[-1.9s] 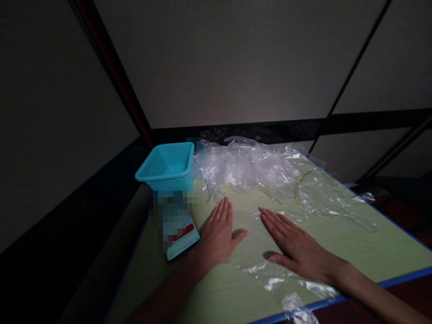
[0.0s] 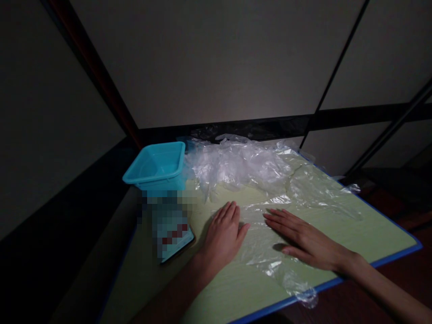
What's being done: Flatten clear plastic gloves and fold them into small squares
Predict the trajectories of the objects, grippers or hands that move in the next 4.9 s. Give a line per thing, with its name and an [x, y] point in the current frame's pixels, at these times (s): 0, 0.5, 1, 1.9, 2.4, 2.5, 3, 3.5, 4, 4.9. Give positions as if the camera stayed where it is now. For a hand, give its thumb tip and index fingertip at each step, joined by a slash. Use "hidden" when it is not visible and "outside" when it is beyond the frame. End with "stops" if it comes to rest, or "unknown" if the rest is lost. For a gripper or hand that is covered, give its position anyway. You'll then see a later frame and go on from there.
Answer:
left hand: [246, 225]/[240, 208] [237, 216]/[231, 206] [270, 234]/[264, 224] [214, 215]/[222, 215] [215, 214]/[222, 215] [214, 214]/[222, 215] [214, 212]/[225, 203] [257, 241]/[264, 245] [256, 238]/[261, 240] [269, 261]/[280, 251]
right hand: [281, 254]/[264, 222] [281, 253]/[264, 224] [281, 253]/[264, 224] [282, 252]/[265, 224] [283, 245]/[270, 227] [284, 242]/[271, 227] [303, 259]/[288, 242] [315, 295]/[309, 297] [314, 301]/[310, 305] [289, 265]/[273, 230]

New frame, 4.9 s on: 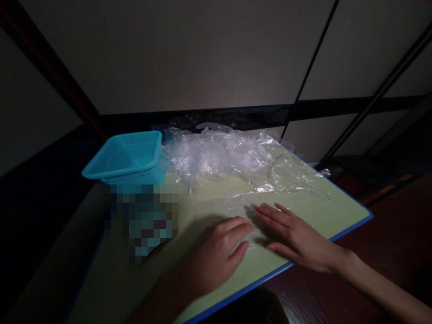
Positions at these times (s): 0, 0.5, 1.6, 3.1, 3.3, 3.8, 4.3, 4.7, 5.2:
clear plastic glove: [248, 221] [244, 220] [241, 220] [241, 222] [240, 222] [237, 229] [235, 244] stops
left hand: [248, 245]/[259, 234] [278, 306]/[267, 253] [287, 292]/[263, 239] [242, 298]/[233, 246] [226, 281]/[224, 241] [233, 295]/[236, 259] [270, 291]/[281, 279] [213, 236]/[218, 222] [208, 237]/[214, 221]
right hand: [268, 246]/[254, 216] [267, 258]/[256, 219] [264, 246]/[251, 218] [276, 234]/[263, 216] [279, 233]/[267, 219] [270, 219]/[256, 210] [239, 218]/[227, 208] [248, 211]/[236, 203] [253, 203]/[241, 196]

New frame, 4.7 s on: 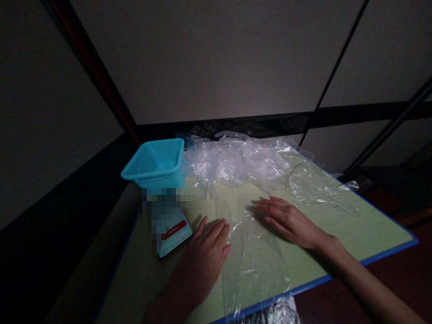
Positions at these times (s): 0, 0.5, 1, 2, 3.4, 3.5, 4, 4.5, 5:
clear plastic glove: [254, 256] [254, 252] [258, 248] [253, 246] [265, 256] [263, 257] stops
left hand: [230, 242]/[234, 228] [224, 243]/[230, 227] [227, 240]/[228, 224] [228, 220]/[224, 205] [254, 266]/[271, 253] [251, 253]/[265, 245] [241, 248]/[253, 228] unknown
right hand: [266, 219]/[253, 210] [270, 212]/[258, 204] [268, 212]/[257, 203] [267, 214]/[256, 206] [273, 214]/[260, 211] [269, 219]/[257, 215] [283, 246]/[261, 223] [295, 279]/[268, 237] unknown

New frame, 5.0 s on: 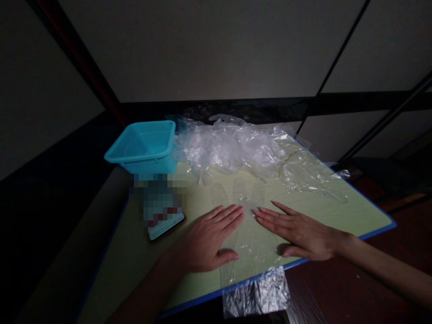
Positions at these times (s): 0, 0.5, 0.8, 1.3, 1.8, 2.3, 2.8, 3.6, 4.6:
clear plastic glove: [251, 243] [251, 243] [250, 244] [248, 243] [248, 236] [248, 230] [250, 233] [250, 231] [241, 211]
left hand: [239, 259]/[247, 217] [227, 229]/[241, 207] [221, 213]/[241, 217] [225, 218]/[244, 223] [226, 226]/[245, 226] [238, 242]/[250, 229] [233, 238]/[250, 232] [238, 238]/[256, 234] [231, 208]/[237, 211]

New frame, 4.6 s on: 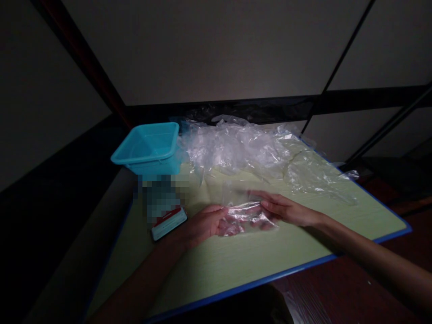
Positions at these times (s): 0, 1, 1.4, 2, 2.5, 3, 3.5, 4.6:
left hand: [234, 209]/[240, 212] [228, 205]/[240, 210] [229, 206]/[240, 211] [228, 207]/[239, 210] [224, 209]/[232, 211] [216, 211]/[212, 197] [223, 233]/[214, 200] [223, 236]/[216, 200]
right hand: [259, 204]/[245, 193] [266, 210]/[265, 176] [263, 210]/[264, 176] [266, 205]/[270, 184] [267, 207]/[272, 187] [267, 208]/[272, 189] [276, 221]/[279, 197] [273, 223]/[274, 199]

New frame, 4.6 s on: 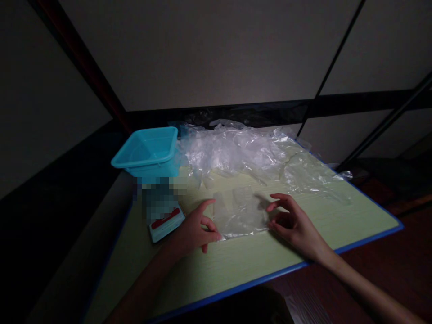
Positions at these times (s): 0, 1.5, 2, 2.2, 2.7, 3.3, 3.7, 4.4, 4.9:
left hand: [222, 237]/[215, 202] [237, 230]/[234, 201] [238, 232]/[234, 202] [237, 232]/[231, 201] [224, 212]/[216, 184] [248, 232]/[235, 197] [235, 214]/[224, 182] [230, 242]/[237, 220] [223, 231]/[230, 227]
right hand: [270, 223]/[271, 200] [245, 225]/[238, 198] [244, 226]/[240, 198] [243, 227]/[240, 198] [252, 206]/[249, 182] [241, 216]/[239, 192] [256, 207]/[248, 186] [270, 230]/[269, 231] [270, 219]/[259, 219]

